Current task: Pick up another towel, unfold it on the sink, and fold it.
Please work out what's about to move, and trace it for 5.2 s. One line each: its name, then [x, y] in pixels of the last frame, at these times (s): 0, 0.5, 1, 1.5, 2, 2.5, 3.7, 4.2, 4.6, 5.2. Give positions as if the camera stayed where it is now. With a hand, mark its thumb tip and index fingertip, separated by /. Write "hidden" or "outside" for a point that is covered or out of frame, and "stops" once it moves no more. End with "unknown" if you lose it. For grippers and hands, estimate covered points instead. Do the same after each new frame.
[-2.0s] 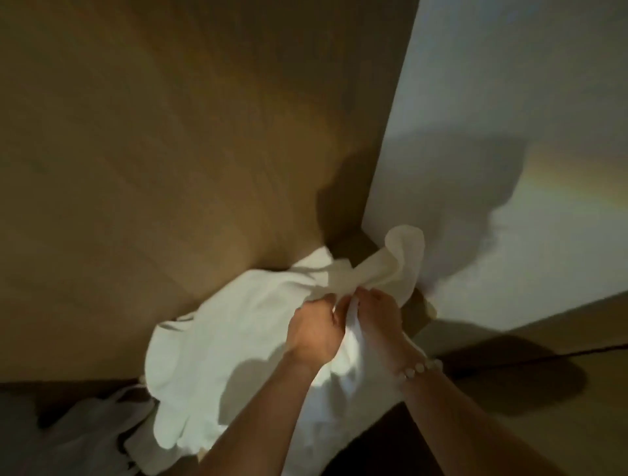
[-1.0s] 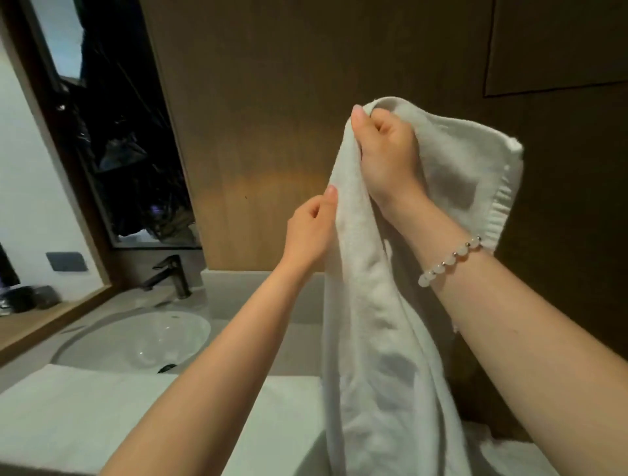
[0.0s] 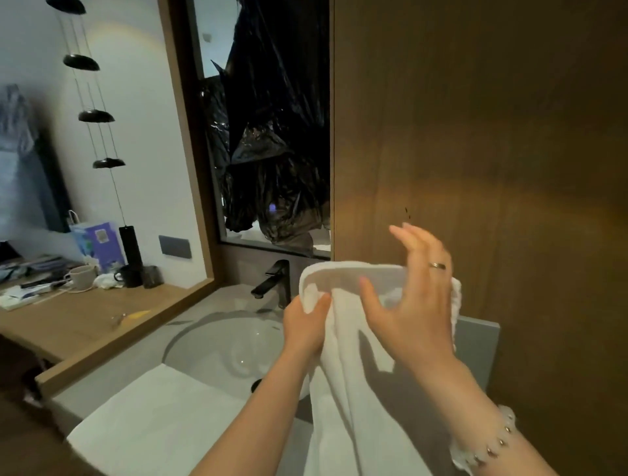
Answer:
white towel: [363, 383] [319, 408] [299, 411] [210, 421] [182, 439] [176, 436] [160, 445] [166, 444] [168, 437] [169, 425]
white towel: [177, 427] [177, 427] [177, 427] [177, 427] [177, 427] [177, 427] [177, 427] [177, 427] [101, 425] [89, 431]
left hand: [325, 292]/[327, 295] [284, 352]/[278, 349] [306, 344]/[309, 329] [192, 338]/[184, 360] [149, 379]/[165, 379] [151, 391]/[153, 402] [115, 392]/[111, 404] [150, 377]/[138, 382] [157, 372]/[152, 379] [147, 361]/[147, 372]
right hand: [355, 274]/[388, 225] [332, 417]/[343, 395] [275, 334]/[287, 329] [203, 336]/[207, 352] [143, 357]/[152, 340] [150, 369]/[155, 375] [167, 373]/[180, 375] [184, 367]/[190, 372] [187, 364]/[189, 363] [175, 363]/[170, 376]

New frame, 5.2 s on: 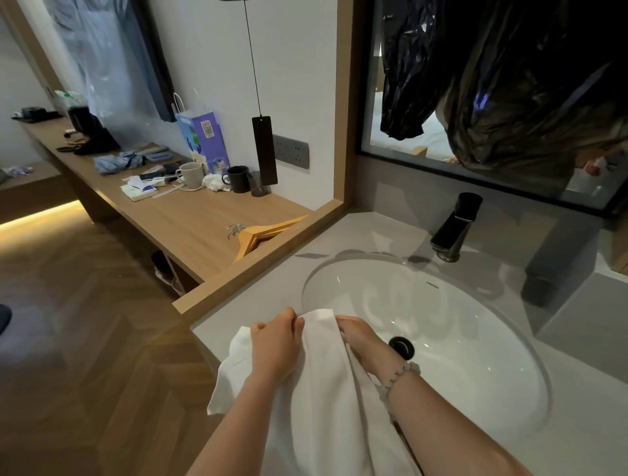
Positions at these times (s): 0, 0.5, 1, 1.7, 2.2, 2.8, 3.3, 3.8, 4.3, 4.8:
white towel: [329, 402] [331, 408] [324, 405] [506, 416] hidden hidden outside outside [497, 442] [437, 421]
white towel: [234, 373] [238, 380] [208, 440] hidden hidden hidden hidden hidden hidden hidden
left hand: [294, 311]/[295, 325] [301, 315]/[298, 330] [303, 305]/[302, 316] [561, 223]/[489, 227] unknown
right hand: [326, 319]/[319, 333] [320, 314]/[326, 323] [332, 302]/[328, 299] outside unknown

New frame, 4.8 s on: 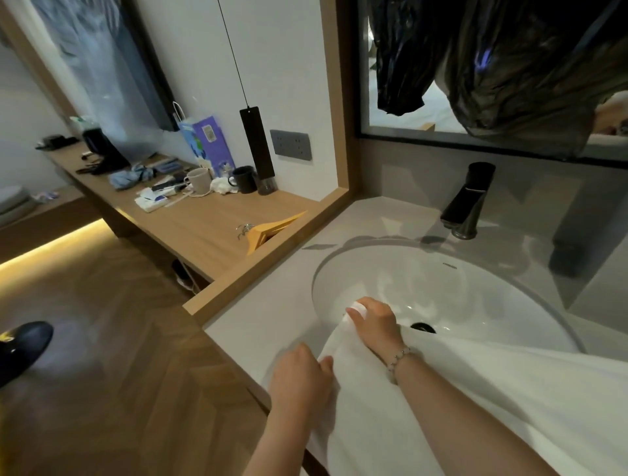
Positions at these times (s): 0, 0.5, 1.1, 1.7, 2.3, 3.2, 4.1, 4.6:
white towel: [461, 407] outside outside outside outside outside outside [468, 441]
left hand: [324, 348]/[308, 355] [324, 366]/[294, 365] outside/[322, 457] outside outside outside [334, 403]/[358, 427] [348, 315]/[332, 301]
right hand: [350, 310]/[356, 306] [373, 402]/[363, 388] outside/[380, 428] [356, 442]/[371, 421] [356, 441]/[378, 410] [353, 446]/[379, 408] [475, 368]/[497, 398] [384, 347]/[393, 357]

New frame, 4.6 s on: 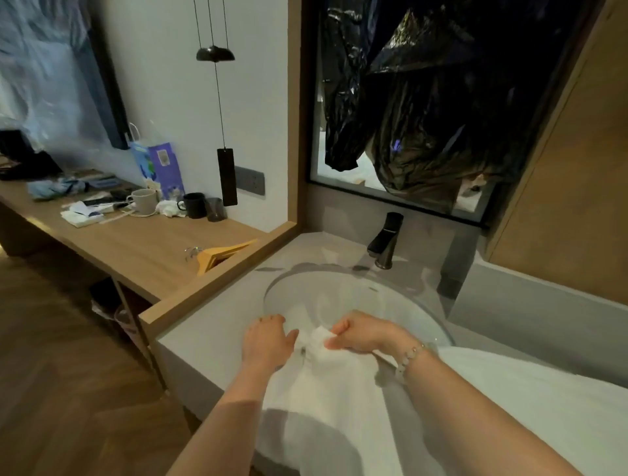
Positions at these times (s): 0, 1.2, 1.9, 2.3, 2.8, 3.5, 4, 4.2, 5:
white towel: [383, 412] [356, 366] [355, 365] [352, 368] [357, 373] [362, 376] [363, 385] stops
left hand: [296, 324]/[282, 315] [317, 311]/[328, 311] [331, 297]/[325, 299] [308, 302]/[320, 297] [320, 302]/[327, 315] [326, 316]/[329, 313] [323, 319]/[333, 314] [320, 319]/[330, 314] [329, 320]/[329, 317]
right hand: [326, 344]/[332, 351] [315, 314]/[318, 311] [309, 307]/[320, 303] [311, 307]/[317, 302] [332, 319]/[330, 311] [338, 323]/[341, 318] [332, 314]/[337, 312] [326, 319]/[332, 315] [323, 318]/[333, 318]

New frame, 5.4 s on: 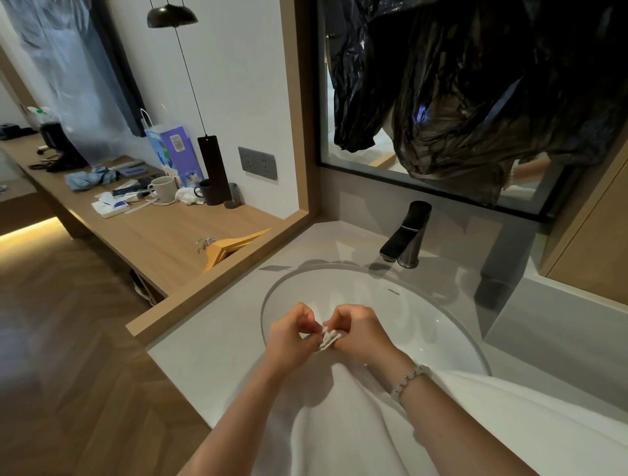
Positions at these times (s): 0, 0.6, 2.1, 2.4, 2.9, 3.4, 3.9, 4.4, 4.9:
white towel: [363, 422] [366, 420] [356, 416] [355, 414] [354, 411] [351, 411] [352, 409] outside hidden
left hand: [319, 337]/[314, 328] [321, 324]/[319, 341] [323, 309]/[326, 311] [325, 315]/[326, 315] [312, 315]/[327, 313] [312, 314]/[308, 315] [309, 355]/[301, 373] [343, 427]/[347, 401] unknown
right hand: [321, 342]/[327, 335] [335, 332]/[337, 324] [314, 320]/[316, 297] [321, 325]/[324, 308] [322, 319]/[320, 309] [324, 317]/[311, 303] [339, 305]/[331, 287] [461, 316]/[458, 292] unknown

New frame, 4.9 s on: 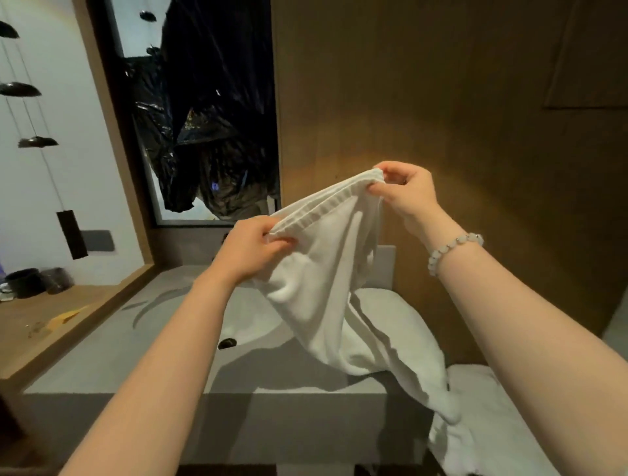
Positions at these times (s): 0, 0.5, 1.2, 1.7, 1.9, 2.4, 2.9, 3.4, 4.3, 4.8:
white towel: [343, 304] [574, 333] outside [570, 441] [600, 404] [508, 298] [296, 290] [254, 324] [241, 338] [302, 329]
left hand: [293, 244]/[291, 248] [546, 231]/[534, 228] [601, 323]/[554, 304] [538, 308]/[496, 302] [613, 279]/[576, 283] [471, 207]/[453, 219] [268, 264]/[261, 273] [214, 326]/[207, 334] [143, 354]/[123, 366] [276, 318]/[278, 308]
right hand: [364, 187]/[369, 171] outside outside outside/[620, 293] outside [478, 168]/[475, 164] [279, 232]/[272, 235] [233, 288]/[224, 293] [174, 314]/[167, 315] [283, 298]/[279, 298]

